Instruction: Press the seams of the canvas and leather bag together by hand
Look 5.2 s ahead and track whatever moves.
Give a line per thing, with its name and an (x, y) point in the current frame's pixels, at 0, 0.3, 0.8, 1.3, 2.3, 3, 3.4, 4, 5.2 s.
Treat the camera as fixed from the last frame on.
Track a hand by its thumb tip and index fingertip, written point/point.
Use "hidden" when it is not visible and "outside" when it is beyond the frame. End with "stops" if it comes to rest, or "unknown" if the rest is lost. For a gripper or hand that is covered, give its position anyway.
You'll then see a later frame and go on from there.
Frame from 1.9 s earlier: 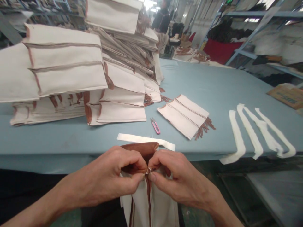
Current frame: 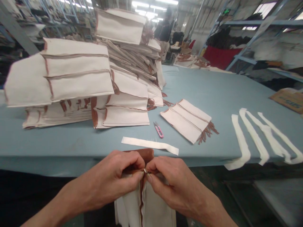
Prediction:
cream canvas and brown leather bag: (144, 199) (146, 199) (146, 202) (143, 198) (143, 200) (141, 202) (145, 194) (147, 204) (143, 222)
left hand: (136, 173)/(136, 181) (139, 174)/(137, 181) (140, 173)/(140, 182) (137, 167)/(138, 174) (133, 180)/(146, 179) (140, 183)/(131, 194) (142, 186)/(134, 202) (147, 181)/(133, 195) (139, 183)/(134, 194)
right hand: (150, 175)/(147, 181) (153, 172)/(151, 182) (153, 174)/(154, 180) (148, 171)/(151, 176) (144, 181)/(145, 186) (148, 181)/(144, 191) (148, 188)/(153, 201) (147, 179)/(157, 196) (145, 175)/(157, 180)

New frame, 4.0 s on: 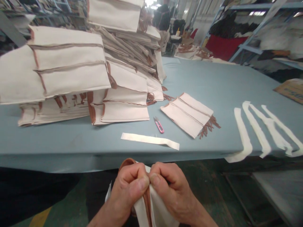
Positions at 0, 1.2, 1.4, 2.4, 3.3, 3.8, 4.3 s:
cream canvas and brown leather bag: (147, 202) (143, 223) (149, 219) (142, 224) (139, 192) (141, 187) (135, 190)
left hand: (146, 179)/(133, 191) (138, 182)/(132, 194) (141, 174)/(132, 192) (146, 191)/(130, 205) (138, 168)/(139, 185) (140, 168)/(143, 182) unknown
right hand: (147, 177)/(158, 193) (144, 174)/(157, 178) (148, 167)/(161, 171) (144, 191)/(159, 200) (140, 170)/(140, 165) (140, 174)/(153, 185) (146, 178)/(146, 188)

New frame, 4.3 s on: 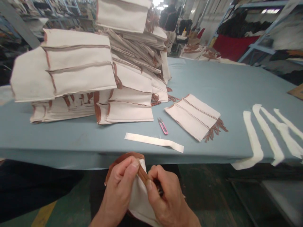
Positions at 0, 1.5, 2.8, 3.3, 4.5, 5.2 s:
cream canvas and brown leather bag: (138, 191) (140, 168) (137, 162) (137, 163) (141, 166) (154, 173)
white fabric strip: (154, 141) (154, 141) (154, 141) (144, 141) (155, 138) (192, 144)
right hand: (149, 180)/(149, 190) (154, 139)/(154, 136) (143, 133)/(142, 141) (144, 137)/(142, 140) (161, 128)/(158, 133) (209, 131)/(208, 137)

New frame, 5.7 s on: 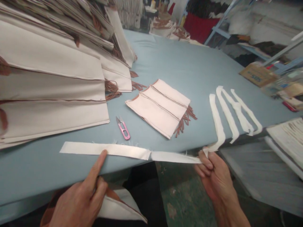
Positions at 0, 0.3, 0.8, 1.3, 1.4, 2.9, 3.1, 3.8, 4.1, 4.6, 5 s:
cream canvas and brown leather bag: (111, 206) (106, 203) outside outside outside outside outside outside outside outside outside
white fabric strip: (188, 160) (227, 184) hidden outside outside (110, 213) (114, 209) outside outside outside outside
left hand: (99, 178)/(106, 157) (101, 177)/(103, 156) outside/(148, 223) outside/(119, 215) outside/(119, 218) unknown
right hand: (206, 149)/(212, 160) (229, 172)/(236, 181) unknown

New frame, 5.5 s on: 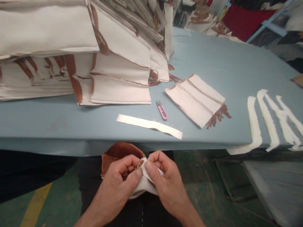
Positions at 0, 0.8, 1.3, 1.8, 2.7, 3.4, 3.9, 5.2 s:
cream canvas and brown leather bag: (137, 172) (138, 169) (145, 174) (143, 190) (128, 179) (137, 176) (139, 177) (130, 172)
white fabric strip: (152, 172) (158, 169) (174, 164) (152, 183) (142, 180) (164, 188) (159, 174) (145, 174)
left hand: (148, 167)/(144, 177) (147, 167)/(147, 174) (152, 171)/(150, 169) (154, 178)/(150, 177) (133, 179)/(124, 191) (140, 169)/(141, 182) (144, 168)/(143, 183) (133, 171)/(132, 185)
right hand: (144, 162)/(147, 169) (148, 167)/(153, 172) (167, 159)/(175, 170) (147, 173)/(150, 182) (141, 172)/(140, 179) (164, 175)/(162, 189) (149, 166)/(152, 176) (135, 168)/(142, 174)

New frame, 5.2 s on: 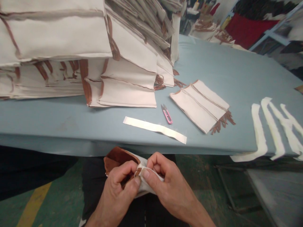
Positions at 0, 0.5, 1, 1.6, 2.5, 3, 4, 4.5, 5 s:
cream canvas and brown leather bag: (137, 174) (136, 174) (143, 181) (146, 202) (142, 199) (144, 202) (142, 199) (140, 199) (150, 199)
white fabric strip: (152, 177) (148, 187) (151, 182) (157, 202) (156, 206) (155, 205) (149, 210) (152, 219) (156, 219)
left hand: (141, 173)/(139, 187) (138, 178)/(138, 195) (141, 175)/(140, 187) (138, 185)/(140, 198) (144, 187)/(140, 199) (140, 183)/(147, 192) (132, 191)/(146, 188) (138, 190)/(131, 206) (160, 193)/(138, 203)
right hand: (143, 170)/(150, 177) (142, 165)/(147, 179) (149, 155)/(145, 166) (153, 182)/(151, 152) (149, 183)/(161, 188) (153, 184)/(153, 193) (148, 190)/(150, 195) (161, 194)/(156, 204) (161, 193)/(157, 206)

